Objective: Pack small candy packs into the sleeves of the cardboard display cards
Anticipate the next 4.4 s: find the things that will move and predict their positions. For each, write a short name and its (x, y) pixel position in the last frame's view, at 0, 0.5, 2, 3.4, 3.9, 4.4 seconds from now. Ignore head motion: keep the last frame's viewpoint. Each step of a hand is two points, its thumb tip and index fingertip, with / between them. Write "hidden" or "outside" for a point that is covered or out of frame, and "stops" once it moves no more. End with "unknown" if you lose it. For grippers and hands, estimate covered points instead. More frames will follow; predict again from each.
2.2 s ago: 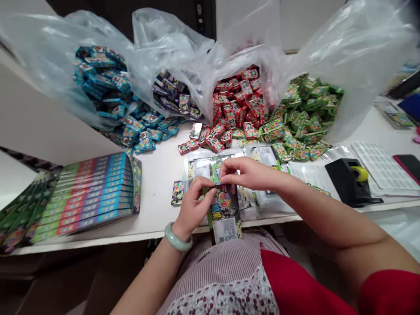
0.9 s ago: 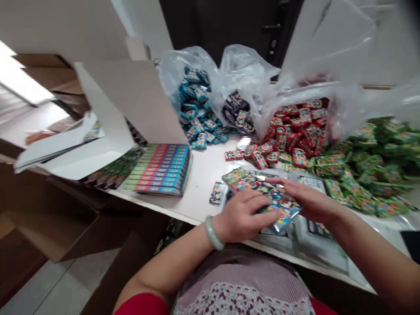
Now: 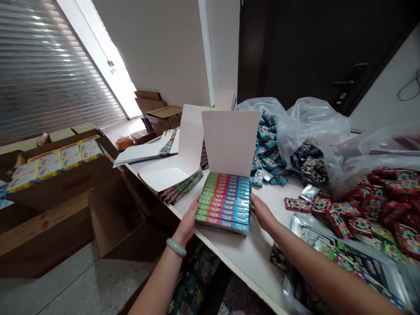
full green-and-black candy display box: (225, 201) (235, 202) (235, 198) stops
left hand: (199, 201)/(204, 196) (213, 208)/(204, 200) (220, 227)/(220, 211) (217, 233)/(215, 237) stops
right hand: (249, 192)/(241, 192) (253, 179)/(251, 178) (266, 221)/(258, 206) (269, 225)/(261, 208) stops

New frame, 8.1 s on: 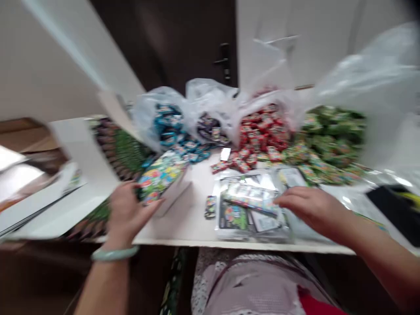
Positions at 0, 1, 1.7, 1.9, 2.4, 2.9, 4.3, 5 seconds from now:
full green-and-black candy display box: (164, 182) (128, 188) (132, 187) (133, 187) (140, 188) (135, 236) outside outside
left hand: (157, 197)/(138, 187) (154, 204)/(137, 202) (155, 202)/(142, 184) (156, 203)/(131, 181) (162, 208)/(131, 186) (156, 265)/(140, 246) outside outside
right hand: (288, 206)/(275, 208) (158, 187)/(153, 173) (161, 186)/(170, 177) (160, 198)/(158, 181) (173, 176)/(181, 160) (193, 192)/(190, 192) (131, 254)/(110, 251) (135, 251)/(112, 249)

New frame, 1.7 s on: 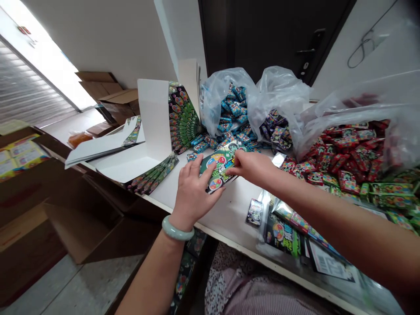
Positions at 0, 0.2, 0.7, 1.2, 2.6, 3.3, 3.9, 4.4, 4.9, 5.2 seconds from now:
full green-and-black candy display box: (222, 166) (226, 168) (235, 172) (220, 222) outside outside outside (137, 286) hidden hidden
left hand: (221, 186)/(216, 164) (222, 188)/(209, 157) (228, 196)/(213, 163) (219, 255)/(202, 226) outside outside (167, 308)/(163, 312) (158, 246)/(163, 243) (151, 176)/(147, 179) (137, 170)/(138, 172)
right hand: (228, 171)/(238, 166) (228, 184)/(229, 165) (247, 167)/(250, 151) (260, 192)/(251, 189) (172, 218)/(157, 208) (175, 218)/(159, 207) (176, 218)/(161, 207) (173, 217)/(157, 209) (174, 236)/(161, 221) (183, 245)/(174, 238)

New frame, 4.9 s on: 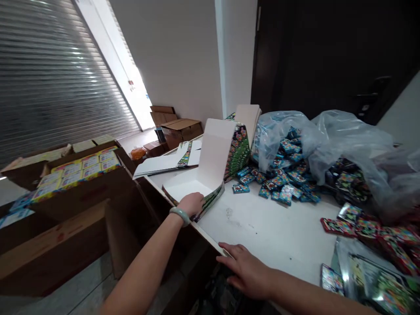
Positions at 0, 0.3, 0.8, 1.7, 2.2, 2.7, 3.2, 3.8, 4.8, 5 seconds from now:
candy-filled display card sleeve: (390, 289) (390, 289) (390, 289) (301, 238) (251, 211) stops
open display box with white interior: (194, 186) (194, 183) (241, 211) (258, 233) (259, 232) (262, 231) (284, 237) stops
left hand: (206, 202)/(202, 205) (199, 195)/(197, 197) (267, 237)/(262, 238) (277, 281)/(273, 272) (274, 276)/(275, 274) (276, 269)/(279, 258) outside outside outside outside
right hand: (231, 287)/(216, 260) (246, 306)/(231, 290) outside (373, 296)/(342, 242) (259, 224)/(252, 207) (320, 287)/(303, 270) outside outside outside outside

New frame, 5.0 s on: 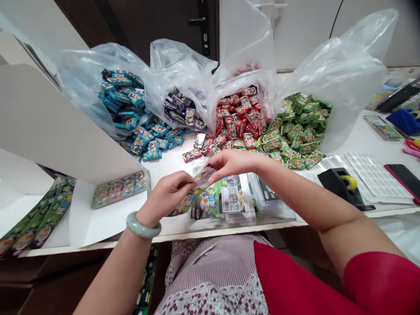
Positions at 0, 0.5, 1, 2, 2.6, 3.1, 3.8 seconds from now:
black-and-green display card with clear sleeve: (196, 186) (188, 164) (186, 175) (217, 191) (218, 217) (204, 226) (196, 230)
left hand: (197, 183)/(194, 189) (181, 171)/(182, 164) (184, 175)/(188, 173) (200, 177)/(195, 167) (200, 199)/(196, 185) (191, 196)/(191, 191) (190, 204)/(194, 201)
right hand: (208, 181)/(205, 180) (194, 154)/(188, 154) (197, 179)/(202, 177) (217, 209)/(231, 203) (224, 198)/(220, 179) (217, 190)/(213, 188) (209, 198)/(211, 198)

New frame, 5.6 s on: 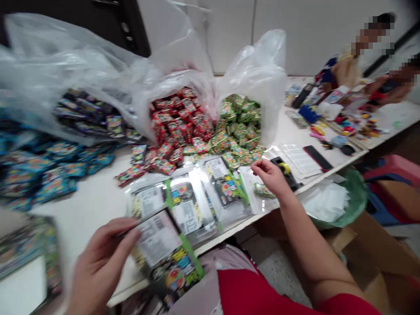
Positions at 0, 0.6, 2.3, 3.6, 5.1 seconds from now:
black-and-green display card with clear sleeve: (164, 255) (148, 280) (136, 230) (127, 238) (105, 236)
small green candy pack: hidden hidden (221, 158) (173, 217) hidden
left hand: (139, 230)/(136, 226) (127, 243)/(131, 241) (101, 248)/(95, 241) (143, 252)/(134, 212) (128, 242)/(103, 213)
right hand: (252, 168)/(251, 170) (134, 230)/(143, 230) (227, 166)/(223, 162) (183, 226)/(157, 211) (181, 163)/(183, 148)

